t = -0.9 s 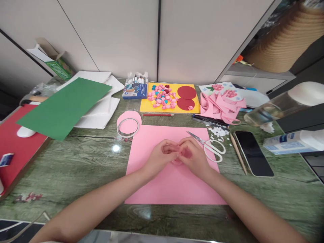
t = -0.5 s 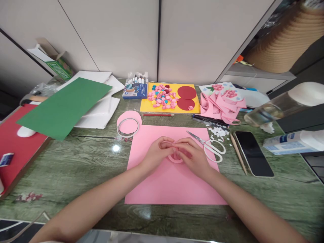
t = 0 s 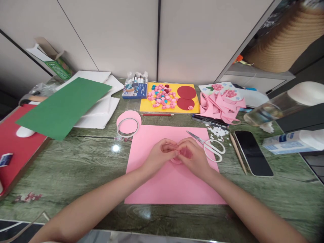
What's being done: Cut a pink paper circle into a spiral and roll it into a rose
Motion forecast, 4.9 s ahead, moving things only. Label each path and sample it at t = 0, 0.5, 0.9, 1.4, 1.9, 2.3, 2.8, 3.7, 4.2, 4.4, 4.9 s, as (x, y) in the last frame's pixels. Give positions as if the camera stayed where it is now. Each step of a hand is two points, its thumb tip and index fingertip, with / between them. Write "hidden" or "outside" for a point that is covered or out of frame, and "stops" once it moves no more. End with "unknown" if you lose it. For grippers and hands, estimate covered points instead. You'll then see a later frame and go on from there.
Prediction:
left hand: (180, 153)/(176, 146) (177, 151)/(174, 144) (178, 151)/(175, 144) (178, 152)/(175, 145) (177, 152)/(175, 144) (180, 153)/(176, 146) (177, 151)/(174, 143) (179, 151)/(175, 143) (176, 148)/(172, 140) (176, 149)/(173, 140) (180, 152)/(175, 144)
right hand: (176, 152)/(178, 152) (177, 153)/(173, 149) (177, 151)/(175, 150) (177, 152)/(176, 151) (177, 152)/(175, 151) (177, 152)/(178, 152) (177, 152)/(172, 148) (178, 150)/(180, 151) (179, 150)/(174, 147) (179, 150)/(173, 147) (176, 151)/(178, 152)

